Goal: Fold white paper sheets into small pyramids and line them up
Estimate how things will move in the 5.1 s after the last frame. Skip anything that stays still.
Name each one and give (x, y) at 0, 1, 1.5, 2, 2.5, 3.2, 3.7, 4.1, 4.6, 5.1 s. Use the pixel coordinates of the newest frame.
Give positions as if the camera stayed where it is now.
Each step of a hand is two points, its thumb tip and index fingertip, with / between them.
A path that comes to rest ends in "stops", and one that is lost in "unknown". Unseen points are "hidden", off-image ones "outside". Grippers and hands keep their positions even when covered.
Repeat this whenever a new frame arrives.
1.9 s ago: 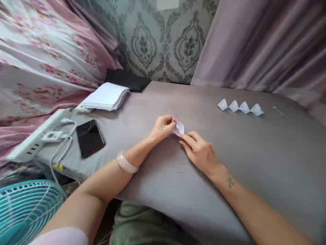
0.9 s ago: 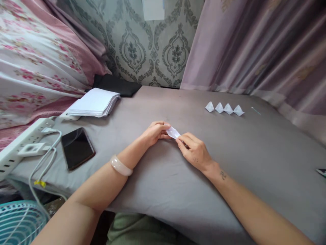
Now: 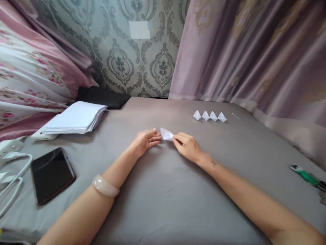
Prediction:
small folded white paper pyramid: (167, 135) (188, 114) stops
white paper sheet: (75, 116) (75, 116) (75, 116) (75, 116) (75, 116) (79, 111) (81, 114) (111, 119) (164, 135) (165, 142)
left hand: (156, 131)/(157, 133) (157, 134)/(156, 134) (158, 136)/(157, 136) (161, 154)/(164, 155) (85, 117)/(89, 115) (99, 119)/(80, 110) (98, 122)/(88, 114) (116, 130)/(121, 121) (147, 139)/(152, 134) (150, 146)/(150, 138)
right hand: (174, 139)/(171, 141) (192, 119)/(191, 115) (177, 145)/(173, 143) (176, 147)/(173, 145) (174, 145)/(173, 143) (174, 145)/(172, 143) (175, 145)/(172, 143) (176, 145)/(172, 143) (182, 143)/(185, 132) (183, 152)/(172, 144)

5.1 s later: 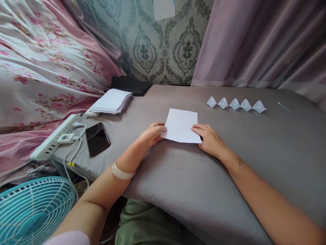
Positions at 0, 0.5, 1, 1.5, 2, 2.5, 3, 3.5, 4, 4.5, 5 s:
white paper sheet: (181, 126) (183, 121) (169, 92) (184, 126) (190, 124) (187, 127) (187, 126) (190, 127) (188, 125) (190, 111) (199, 120)
left hand: (167, 129)/(168, 122) (169, 116)/(174, 118) (165, 121)/(169, 110) (174, 139)/(180, 138) (175, 130)/(173, 128) (174, 130)/(171, 123) (179, 129)/(184, 128) (185, 128)/(183, 120) (182, 122)/(181, 117) (183, 110)/(186, 111) (188, 122)/(187, 121)
right hand: (200, 139)/(189, 131) (200, 136)/(190, 129) (196, 137)/(184, 124) (198, 139)/(190, 131) (200, 131)/(203, 137) (203, 132)/(206, 137) (203, 134)/(190, 129) (200, 136)/(193, 130) (202, 134)/(194, 132) (228, 109)/(212, 114) (204, 125)/(203, 123)

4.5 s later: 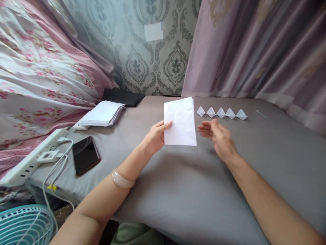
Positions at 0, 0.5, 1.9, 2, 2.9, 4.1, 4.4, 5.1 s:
white paper sheet: (180, 122) (189, 130) (184, 132) stops
left hand: (174, 121)/(177, 121) (180, 131)/(179, 131) (174, 133)/(172, 138) (174, 133)/(172, 138) (173, 134)/(171, 138) (174, 136)/(179, 135) (172, 137)/(178, 134) (172, 140)/(175, 131)
right hand: (214, 119)/(201, 123) (194, 134)/(194, 132) (192, 135)/(194, 140) (192, 135)/(195, 141) (190, 135)/(196, 141) (176, 143)/(173, 141) (182, 146)/(181, 142) (187, 138)/(192, 123)

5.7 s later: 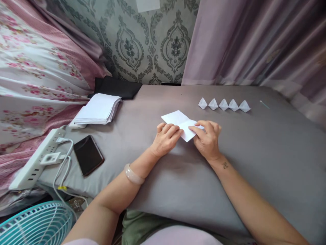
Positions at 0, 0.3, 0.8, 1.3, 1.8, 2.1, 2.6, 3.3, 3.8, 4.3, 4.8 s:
white paper sheet: (181, 125) (177, 126) (176, 127) (175, 127) (176, 128) (176, 128) (176, 127) (176, 127) (178, 127) (177, 128) (174, 133)
left hand: (177, 134)/(182, 133) (174, 139)/(178, 138) (172, 138)/(173, 138) (172, 135)/(172, 137) (173, 135)/(171, 138) (173, 135)/(171, 138) (171, 135)/(176, 131) (172, 135)/(179, 132) (172, 135)/(178, 131) (167, 127)/(164, 123) (165, 138)/(163, 127)
right hand: (196, 130)/(189, 128) (190, 137)/(184, 136) (187, 135)/(187, 138) (186, 132)/(190, 136) (186, 132)/(191, 135) (187, 132)/(191, 135) (186, 133)/(191, 137) (186, 137)/(181, 134) (173, 144)/(175, 136) (178, 143)/(182, 137) (181, 136)/(180, 135)

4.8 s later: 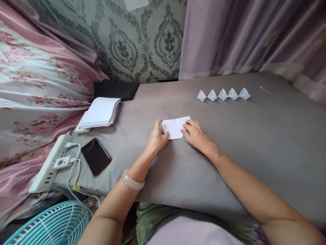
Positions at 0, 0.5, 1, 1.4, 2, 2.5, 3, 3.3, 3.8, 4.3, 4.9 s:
left hand: (167, 133)/(165, 123) (166, 142)/(172, 135) (176, 137)/(178, 139) (176, 131)/(173, 135) (176, 132)/(174, 132) (175, 127)/(173, 130) (173, 128)/(172, 129) (173, 128)/(172, 129) (172, 127)/(174, 126) (173, 125)/(179, 126) (174, 125)/(178, 125)
right hand: (182, 129)/(181, 129) (186, 133)/(178, 134) (191, 140)/(181, 139) (194, 140)/(182, 140) (195, 140)/(183, 139) (193, 139)/(180, 139) (194, 138)/(181, 139) (190, 136)/(181, 140) (190, 136)/(181, 139) (187, 138)/(178, 140) (177, 136)/(177, 137)

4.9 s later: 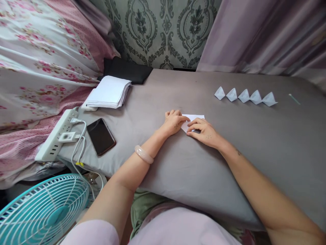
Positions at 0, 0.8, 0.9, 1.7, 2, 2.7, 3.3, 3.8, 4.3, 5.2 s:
left hand: (185, 119)/(190, 121) (179, 124)/(176, 118) (178, 123)/(175, 118) (166, 113)/(168, 112) (183, 122)/(186, 122) (184, 123)/(189, 122) (190, 130)/(190, 130) (190, 131)/(190, 130) (190, 130)/(187, 130) (178, 119)/(180, 120)
right hand: (187, 132)/(187, 133) (190, 133)/(184, 130) (190, 133)/(184, 130) (189, 133)/(185, 129) (188, 132)/(183, 128) (188, 133)/(185, 127) (208, 120)/(203, 120) (192, 116)/(187, 115) (190, 119)/(188, 116) (195, 121)/(191, 122)

